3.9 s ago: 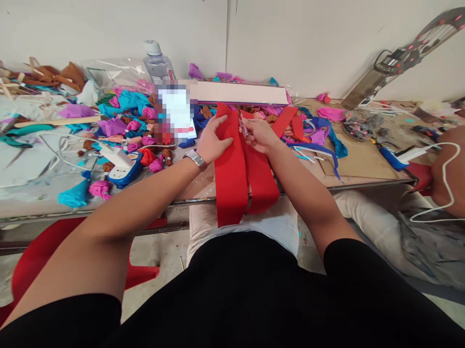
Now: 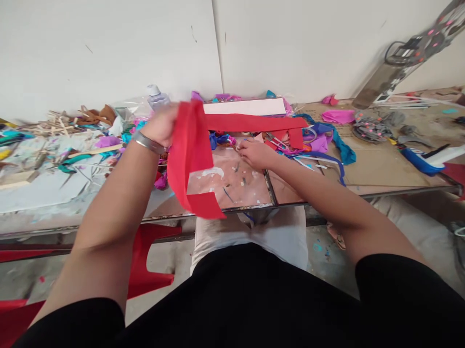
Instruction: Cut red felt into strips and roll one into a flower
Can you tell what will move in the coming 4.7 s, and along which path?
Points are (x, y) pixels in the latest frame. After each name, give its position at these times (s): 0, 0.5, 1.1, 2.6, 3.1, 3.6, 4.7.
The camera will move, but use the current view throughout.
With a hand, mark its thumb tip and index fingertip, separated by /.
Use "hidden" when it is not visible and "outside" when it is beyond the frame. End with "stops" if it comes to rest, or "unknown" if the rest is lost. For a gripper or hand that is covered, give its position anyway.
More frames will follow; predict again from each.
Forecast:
long red felt strip: hidden (213, 179) (197, 187) (202, 189) (156, 194) (159, 192) (169, 193)
right hand: (241, 158)/(240, 157) (227, 176)/(210, 180) (225, 188)/(222, 193) (255, 177)/(249, 178) (241, 172)/(235, 169) (243, 167)/(235, 166) (241, 167)/(236, 163)

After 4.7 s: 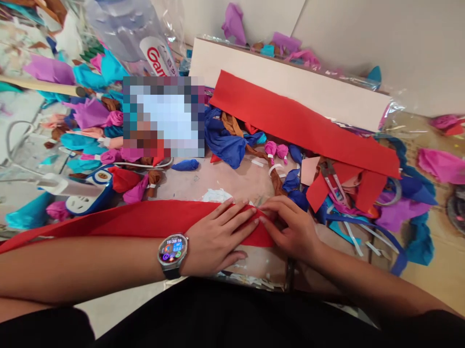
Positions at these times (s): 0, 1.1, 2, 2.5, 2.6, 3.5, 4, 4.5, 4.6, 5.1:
left hand: (247, 255)/(259, 219) (246, 261)/(258, 224) (247, 260)/(258, 223) (247, 259)/(257, 226) (247, 259)/(257, 226) (246, 259)/(257, 228) (245, 262)/(261, 227) stops
right hand: (264, 217)/(260, 209) (266, 208)/(261, 196) (267, 218)/(262, 207) (265, 218)/(267, 217) (263, 220)/(266, 221) (272, 216)/(265, 213) (262, 223)/(261, 214) stops

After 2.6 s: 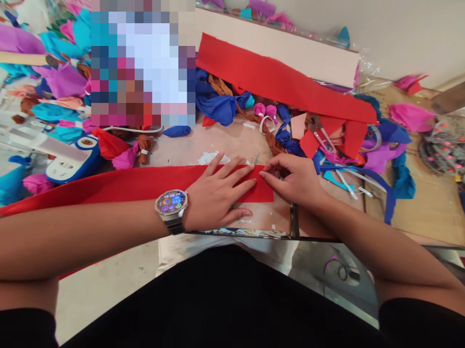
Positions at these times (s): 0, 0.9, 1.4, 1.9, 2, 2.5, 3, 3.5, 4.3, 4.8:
right hand: (262, 174)/(265, 174) (270, 170)/(263, 168) (261, 176)/(259, 169) (262, 175)/(257, 173) (262, 175)/(255, 172) (262, 175)/(257, 173) (262, 175)/(257, 176) (262, 176)/(257, 176) (263, 175)/(256, 175) (268, 169)/(259, 168)

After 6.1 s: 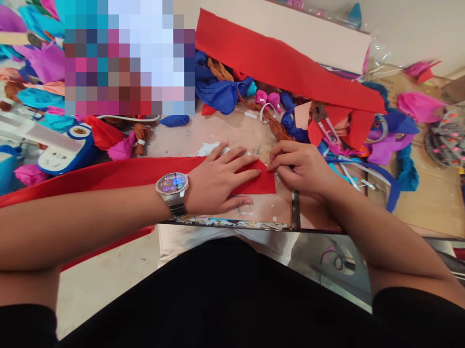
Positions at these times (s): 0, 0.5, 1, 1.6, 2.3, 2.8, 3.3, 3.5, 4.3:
right hand: (280, 165)/(268, 173) (279, 165)/(261, 167) (280, 166)/(276, 178) (280, 166)/(274, 177) (281, 164)/(270, 170) (278, 169)/(258, 171) (286, 165)/(276, 173) (284, 169)/(270, 175) (277, 169)/(261, 172)

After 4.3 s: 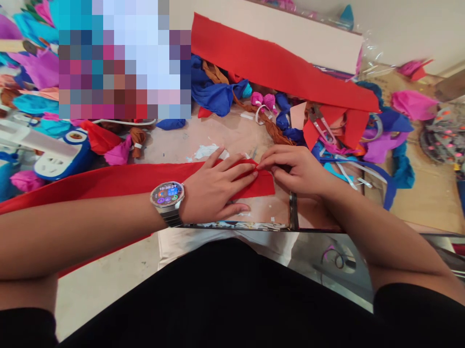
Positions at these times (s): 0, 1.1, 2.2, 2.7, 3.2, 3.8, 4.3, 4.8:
left hand: (248, 206)/(260, 176) (248, 205)/(256, 178) (248, 209)/(262, 180) (249, 213)/(258, 186) (250, 212)/(258, 184) stops
right hand: (274, 169)/(258, 173) (272, 175)/(256, 179) (264, 169)/(258, 167) (266, 165)/(257, 165) (265, 169)/(257, 168) (267, 164)/(257, 163) (264, 168)/(257, 162) (260, 166)/(261, 164)

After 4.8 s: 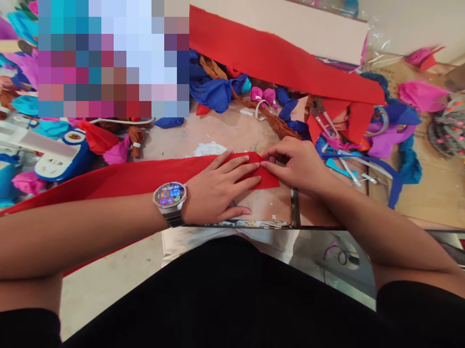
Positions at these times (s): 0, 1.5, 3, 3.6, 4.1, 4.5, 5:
left hand: (250, 210)/(262, 181) (251, 209)/(263, 179) (254, 209)/(258, 180) (254, 201)/(260, 166) (253, 198)/(263, 166) (254, 194)/(259, 160) (253, 197)/(259, 165)
right hand: (261, 163)/(261, 162) (264, 168)/(256, 164) (273, 159)/(259, 160) (268, 162)/(259, 161) (268, 161)/(260, 159) (265, 164)/(259, 161) (266, 165)/(257, 163)

